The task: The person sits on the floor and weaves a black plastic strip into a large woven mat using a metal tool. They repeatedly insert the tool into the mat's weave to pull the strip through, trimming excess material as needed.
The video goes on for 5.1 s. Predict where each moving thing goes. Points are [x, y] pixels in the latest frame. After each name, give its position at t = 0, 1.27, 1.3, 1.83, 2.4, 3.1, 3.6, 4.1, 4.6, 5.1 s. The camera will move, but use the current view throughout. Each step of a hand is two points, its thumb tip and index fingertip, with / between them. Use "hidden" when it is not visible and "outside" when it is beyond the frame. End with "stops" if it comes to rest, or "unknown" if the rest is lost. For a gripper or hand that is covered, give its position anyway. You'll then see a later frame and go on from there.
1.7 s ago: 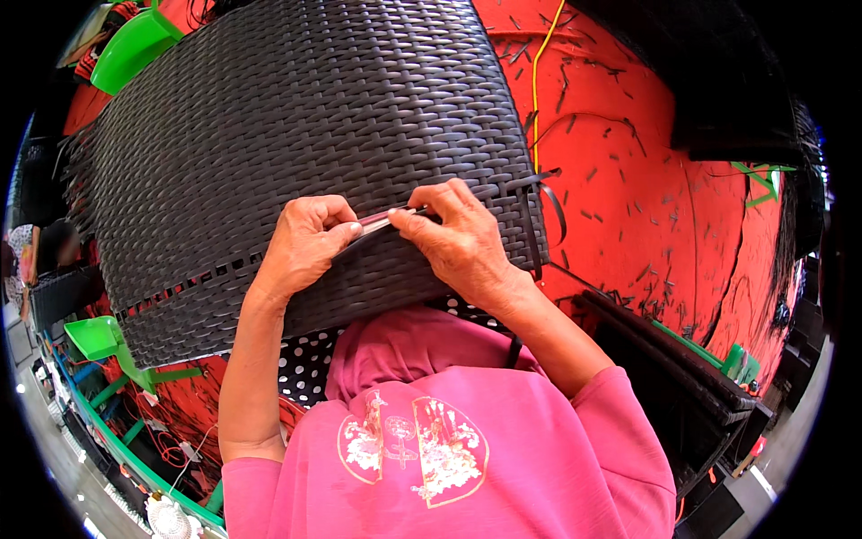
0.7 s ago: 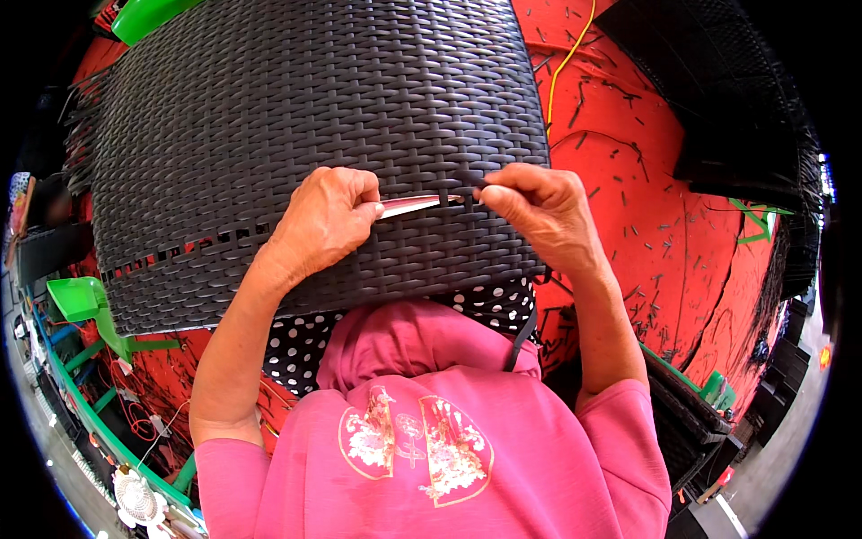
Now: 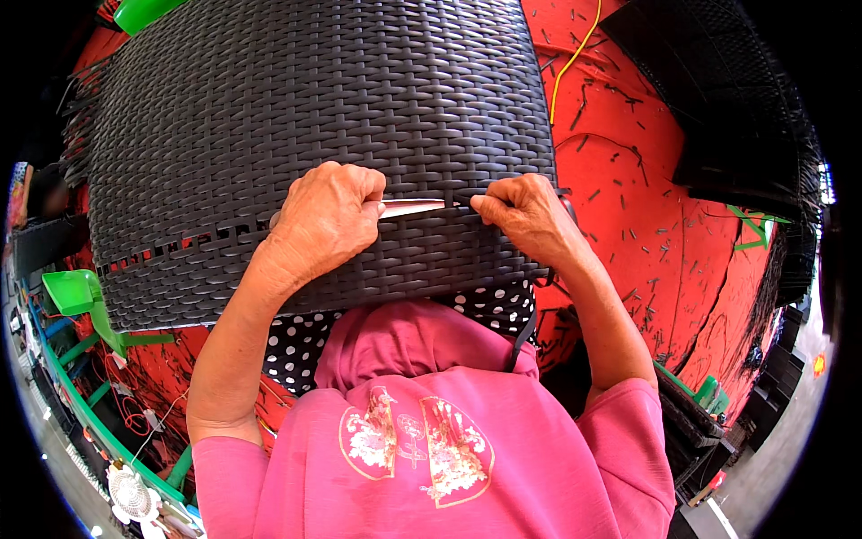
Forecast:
metal scissors: [388, 208] [389, 209] [388, 209] [313, 208] [306, 224] [342, 213] [354, 209] [353, 211] [344, 212] [329, 219]
black plastic strip: [466, 205] [471, 205] [467, 206] [413, 198] [403, 216] [409, 229] [431, 205] [425, 204] [395, 202] [377, 206]
left hand: [373, 206]/[363, 206] [371, 209]/[364, 213] [371, 209]/[364, 213] [295, 214]/[287, 228] [291, 227]/[284, 231] [324, 210]/[316, 213] [339, 207]/[327, 211] [337, 209]/[324, 210] [327, 211]/[315, 211] [313, 219]/[305, 222]
right hand: [478, 199]/[497, 217] [485, 203]/[486, 195] [481, 204]/[482, 196] [446, 212]/[429, 200] [390, 311]/[372, 298] [412, 304]/[390, 293] [452, 207]/[455, 207] [453, 203]/[459, 206] [417, 197]/[416, 190] [397, 204]/[392, 201]

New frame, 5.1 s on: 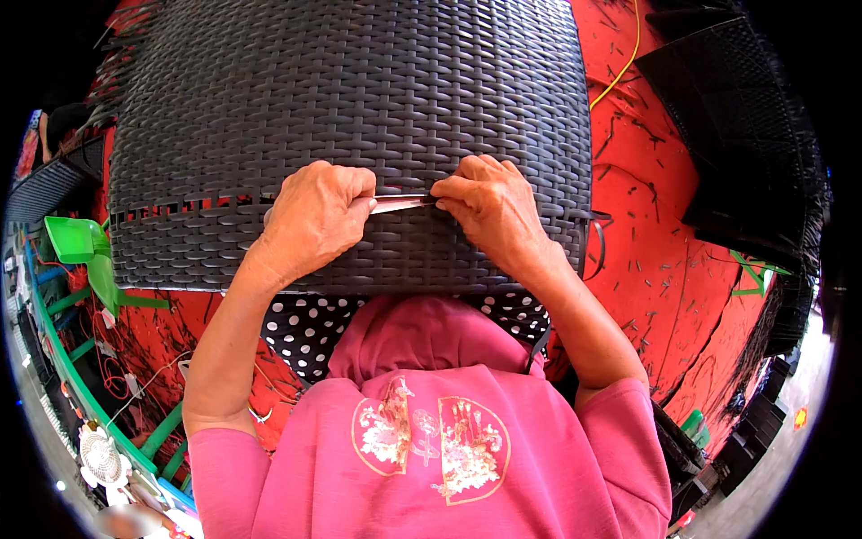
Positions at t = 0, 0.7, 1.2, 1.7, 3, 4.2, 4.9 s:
metal scissors: [380, 203] [334, 204] [358, 197] [361, 197] [360, 199] [294, 217] [311, 200]
black plastic strip: [427, 199] [436, 226] [425, 204] [439, 214] [405, 197] [389, 196] [410, 167]
left hand: [364, 201]/[354, 203] [315, 200]/[307, 207] [343, 197]/[330, 195] [345, 194]/[335, 196] [343, 192]/[334, 194] [275, 218]/[271, 222] [292, 194]/[282, 196]
right hand: [447, 202]/[442, 197] [423, 319]/[416, 301] [360, 273]/[347, 262] [444, 232]/[451, 233] [422, 194]/[433, 192] [412, 196]/[403, 191] [416, 176]/[399, 167]

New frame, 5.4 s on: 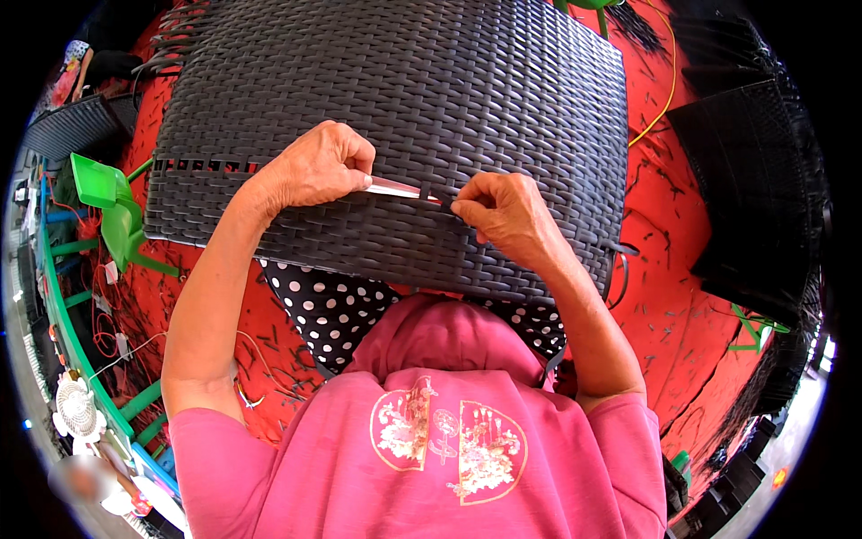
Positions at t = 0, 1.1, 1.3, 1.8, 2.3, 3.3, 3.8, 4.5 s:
metal scissors: [377, 185] [379, 192] [385, 190] [385, 186] [386, 187] [316, 181] [316, 184] [309, 184]
black plastic strip: [448, 205] [421, 192] [416, 190] [424, 185] [418, 185] [449, 149] [424, 163] [409, 171]
left hand: [361, 182]/[351, 184] [377, 184]/[368, 181] [380, 187]/[372, 184] [375, 186]/[370, 182] [375, 186]/[372, 185] [302, 185]/[299, 185] [302, 182]/[292, 183] [294, 181]/[287, 180]
right hand: [461, 203]/[463, 210] [427, 199]/[432, 184] [420, 195]/[422, 178] [421, 190]/[426, 180] [422, 185]/[429, 182] [447, 138]/[449, 143] [430, 174]/[419, 152] [420, 181]/[413, 166]

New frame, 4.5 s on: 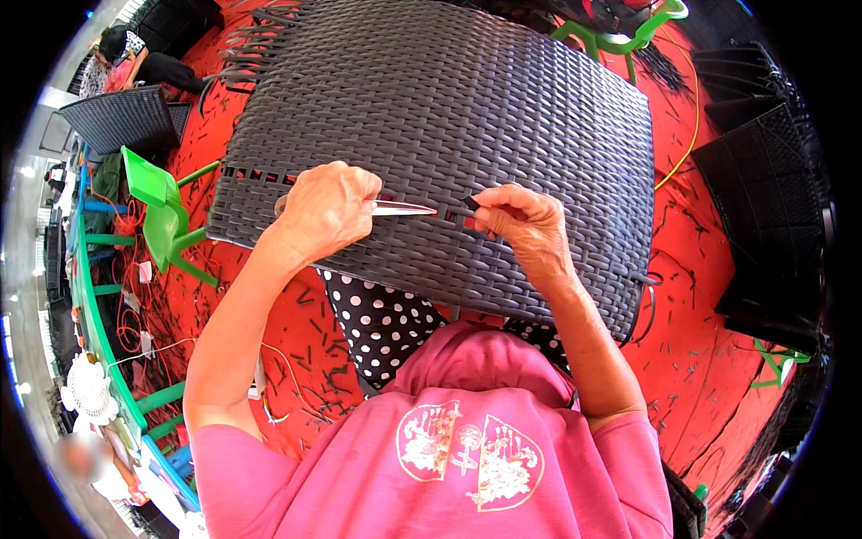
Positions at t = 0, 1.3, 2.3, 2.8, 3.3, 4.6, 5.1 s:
metal scissors: [380, 208] [406, 204] [405, 203] [379, 200] [341, 199] [366, 196] [361, 194]
black plastic strip: [471, 203] [454, 218] [428, 203] [426, 192] [440, 184] [401, 201] [396, 196]
left hand: [366, 203]/[359, 202] [387, 200]/[384, 198] [404, 206]/[395, 201] [363, 198]/[360, 197] [324, 197]/[318, 197] [349, 194]/[344, 195] [344, 196]/[340, 198]
right hand: [481, 213]/[474, 200] [467, 216]/[467, 216] [433, 210]/[440, 196] [410, 159]/[419, 161] [444, 184]/[435, 177] [411, 202]/[416, 196] [422, 201]/[424, 193]

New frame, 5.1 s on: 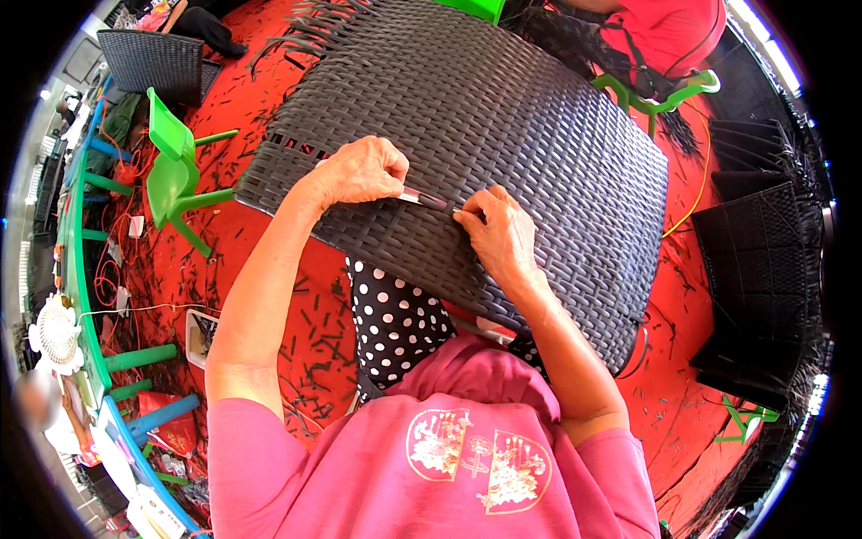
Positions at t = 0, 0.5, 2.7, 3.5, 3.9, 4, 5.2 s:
metal scissors: [408, 194] [375, 195] [389, 183] [388, 184] [388, 183] [388, 185] [325, 172]
black plastic strip: [440, 203] [441, 205] [416, 194] [441, 194] [405, 182] [405, 184] [379, 171]
left hand: [392, 192]/[386, 193] [360, 190]/[354, 198] [370, 176]/[362, 176] [381, 182]/[366, 178] [376, 185]/[371, 185] [377, 185]/[371, 186] [312, 179]/[313, 190]
right hand: [465, 214]/[468, 207] [439, 209]/[435, 197] [421, 196]/[432, 192] [439, 196]/[434, 186] [409, 190]/[407, 183] [410, 190]/[407, 183] [381, 145]/[382, 146]

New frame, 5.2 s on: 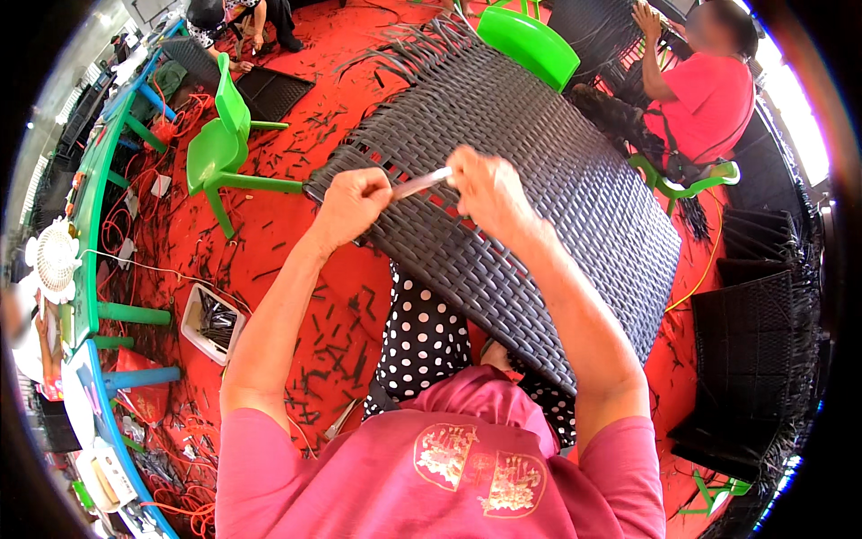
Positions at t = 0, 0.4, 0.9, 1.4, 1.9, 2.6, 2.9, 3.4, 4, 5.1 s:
metal scissors: [401, 190] [378, 188] [411, 195] [414, 192] [405, 185] [411, 187] [413, 187] [417, 191] [418, 194] [407, 188]
black plastic strip: [453, 203] [465, 209] [478, 222] [476, 218] [500, 209] [472, 231] [463, 231] [453, 221] [455, 215] [433, 197]
left hand: [388, 193]/[386, 203] [368, 184]/[361, 188] [393, 191]/[391, 187] [399, 181]/[392, 182] [396, 178]/[376, 170] [403, 182]/[389, 174] [404, 183]/[395, 175] [406, 183]/[396, 177] [406, 188]/[396, 184] [399, 183]/[392, 180]
right hand: [461, 181]/[461, 182] [488, 181]/[477, 174] [486, 189]/[477, 197] [485, 198]/[487, 216] [529, 197]/[503, 191] [473, 218]/[473, 231] [464, 216]/[467, 231] [456, 214]/[461, 227] [466, 212]/[465, 212] [427, 200]/[432, 197]

